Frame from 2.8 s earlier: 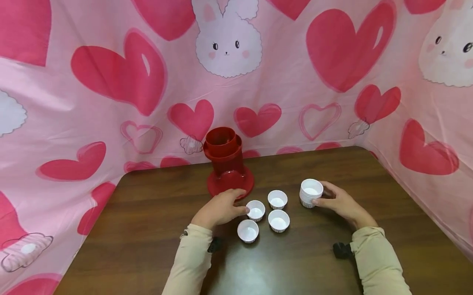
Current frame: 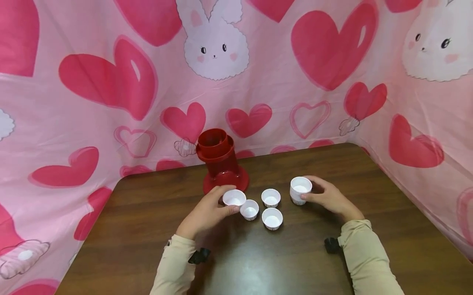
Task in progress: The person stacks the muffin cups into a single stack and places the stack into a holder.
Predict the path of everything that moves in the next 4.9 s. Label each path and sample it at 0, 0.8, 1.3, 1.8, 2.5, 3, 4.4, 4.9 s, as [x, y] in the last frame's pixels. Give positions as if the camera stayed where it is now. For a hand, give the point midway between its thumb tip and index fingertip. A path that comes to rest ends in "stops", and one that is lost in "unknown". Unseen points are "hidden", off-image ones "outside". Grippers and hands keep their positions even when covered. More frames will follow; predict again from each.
white muffin cup: [234, 200] [280, 180] [295, 178] [302, 180] [302, 184] [301, 185] hidden hidden
left hand: [238, 200] [281, 181] [297, 179] [304, 179] [301, 185] [299, 186] [252, 210] [251, 211]

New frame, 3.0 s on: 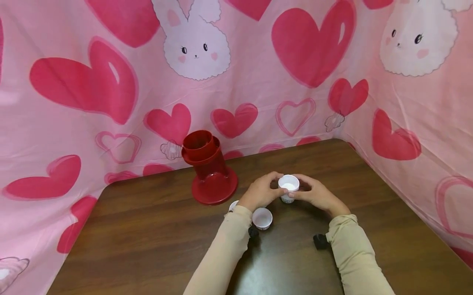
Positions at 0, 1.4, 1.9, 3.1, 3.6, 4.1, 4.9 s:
white muffin cup: [234, 206] [236, 210] [236, 210] [249, 189] [276, 179] [285, 175] [289, 180]
left hand: [287, 185] [240, 211] [239, 212] [249, 193] [276, 182] [286, 177] [291, 182]

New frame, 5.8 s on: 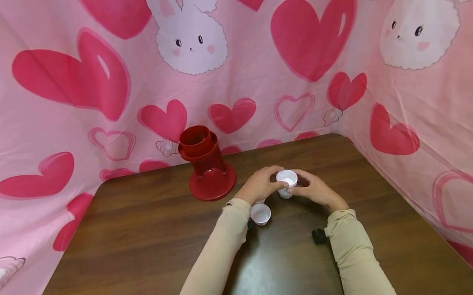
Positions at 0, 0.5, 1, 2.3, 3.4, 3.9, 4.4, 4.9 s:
white muffin cup: [260, 195] [260, 195] [260, 195] [257, 193] [260, 196] [257, 189] [257, 183] [262, 178]
left hand: [287, 178] [283, 179] [270, 192] [260, 194] [262, 197] [260, 191] [260, 184] [265, 177]

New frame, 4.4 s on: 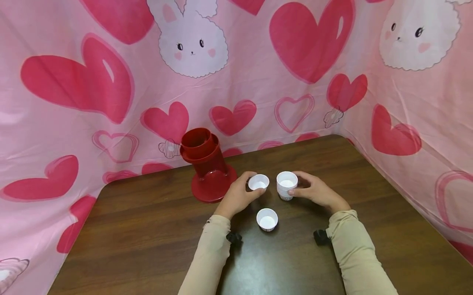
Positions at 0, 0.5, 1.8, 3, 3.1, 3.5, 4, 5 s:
white muffin cup: [258, 184] [262, 178] [279, 172] [287, 179] [287, 179] [287, 181] hidden hidden
left hand: [261, 184] [265, 178] [282, 171] [285, 179] [284, 180] [284, 182] [273, 220] [266, 218]

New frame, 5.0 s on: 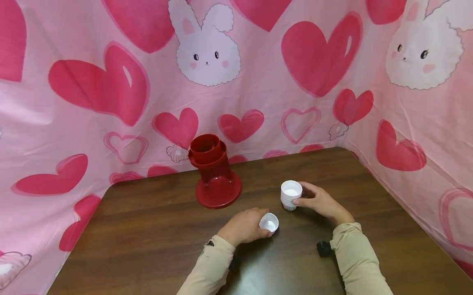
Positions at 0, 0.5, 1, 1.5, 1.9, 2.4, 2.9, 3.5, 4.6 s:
white muffin cup: [269, 224] [268, 223] [265, 214] [264, 210] [264, 206] [269, 195] [275, 187] [282, 186] [290, 188]
left hand: [270, 225] [269, 225] [267, 217] [268, 212] [268, 207] [273, 196] [279, 187] [286, 186] [293, 188]

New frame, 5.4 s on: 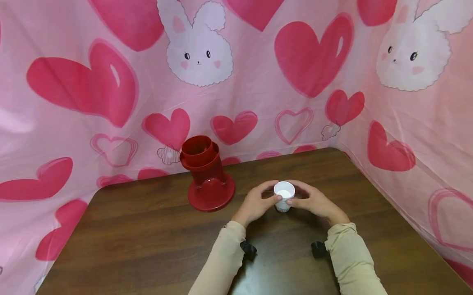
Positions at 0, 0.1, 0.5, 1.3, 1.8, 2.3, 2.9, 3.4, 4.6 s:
stack of white muffin cups: [284, 196] [283, 196] [283, 196] [283, 197] [283, 198] [282, 195] [267, 185] [247, 161] [196, 131]
left hand: [282, 191] [282, 190] [282, 190] [281, 192] [282, 193] [279, 190] [263, 180] [242, 156] [189, 131]
right hand: [287, 194] [287, 193] [288, 190] [286, 193] [287, 194] [285, 194] [271, 182] [250, 157] [197, 129]

